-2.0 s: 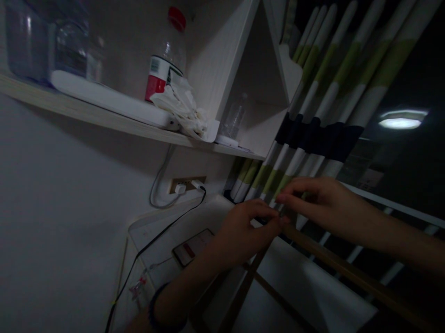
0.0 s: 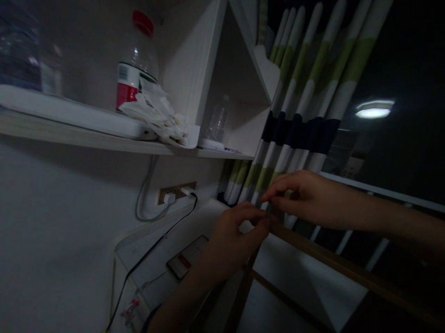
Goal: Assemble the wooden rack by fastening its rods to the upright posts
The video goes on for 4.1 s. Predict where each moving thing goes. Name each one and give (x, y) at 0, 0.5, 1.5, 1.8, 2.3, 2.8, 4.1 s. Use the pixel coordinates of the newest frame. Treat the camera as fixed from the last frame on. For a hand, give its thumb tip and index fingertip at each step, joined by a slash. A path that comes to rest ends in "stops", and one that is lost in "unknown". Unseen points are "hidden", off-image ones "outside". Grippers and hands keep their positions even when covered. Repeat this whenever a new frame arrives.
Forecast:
small metal hex key: (268, 206) (275, 207) hidden hidden hidden hidden (261, 198)
left hand: (268, 221)/(276, 221) (270, 221)/(276, 223) (260, 219)/(258, 211) (259, 218)/(255, 207) (261, 219)/(259, 213) (264, 218)/(264, 218) (272, 226)/(271, 226)
right hand: (273, 202)/(260, 208) (286, 212)/(282, 216) (258, 208)/(249, 197) (261, 208)/(256, 200) (260, 202)/(253, 201) (262, 205)/(254, 205) (262, 200)/(257, 205)

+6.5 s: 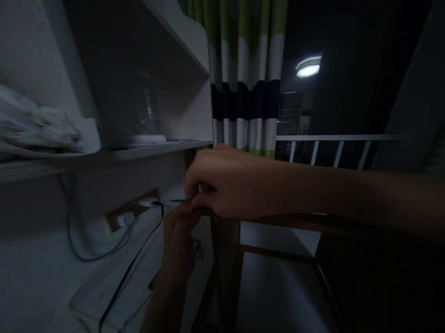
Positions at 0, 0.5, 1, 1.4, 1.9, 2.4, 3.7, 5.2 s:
small metal hex key: (182, 201) (187, 198) (187, 193) (191, 192) (187, 197) (190, 196) (222, 214) hidden
left hand: (196, 212)/(206, 212) (200, 212)/(211, 215) (220, 220)/(212, 197) (221, 218)/(215, 200) (221, 217)/(214, 201) (221, 217)/(215, 208) stops
right hand: (200, 200)/(195, 204) (200, 196)/(196, 201) (202, 191)/(202, 194) (202, 192)/(204, 198) (202, 194)/(205, 198) (199, 198)/(197, 204) (219, 208)/(216, 220) unknown

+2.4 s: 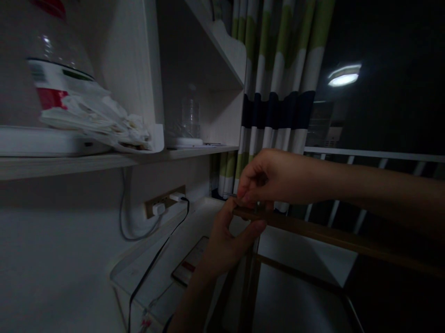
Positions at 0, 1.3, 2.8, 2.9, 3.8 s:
small metal hex key: (235, 197) (267, 219) hidden hidden (252, 193)
right hand: (242, 200)/(241, 205) (264, 212)/(261, 223) unknown

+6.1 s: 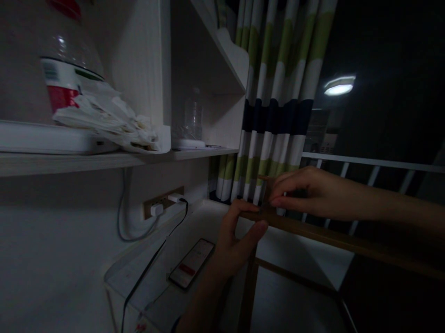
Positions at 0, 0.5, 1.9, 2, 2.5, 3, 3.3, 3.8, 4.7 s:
small metal hex key: (264, 201) (262, 204) hidden hidden (238, 201) (262, 197) (272, 205) (259, 217) (239, 195)
left hand: (261, 222)/(256, 213) (260, 224)/(255, 216) (259, 229)/(253, 219) (259, 227)/(254, 218) (259, 224)/(255, 214) (259, 225)/(254, 215) (260, 226)/(254, 216) (260, 227)/(255, 216) (257, 214)/(252, 218)
right hand: (272, 205)/(272, 212) (271, 209)/(267, 213) (251, 232)/(261, 230) (244, 235)/(255, 228) (223, 201)/(237, 198) (271, 191)/(272, 202) (286, 206)/(299, 216) (262, 214)/(284, 223) (246, 203)/(247, 203)

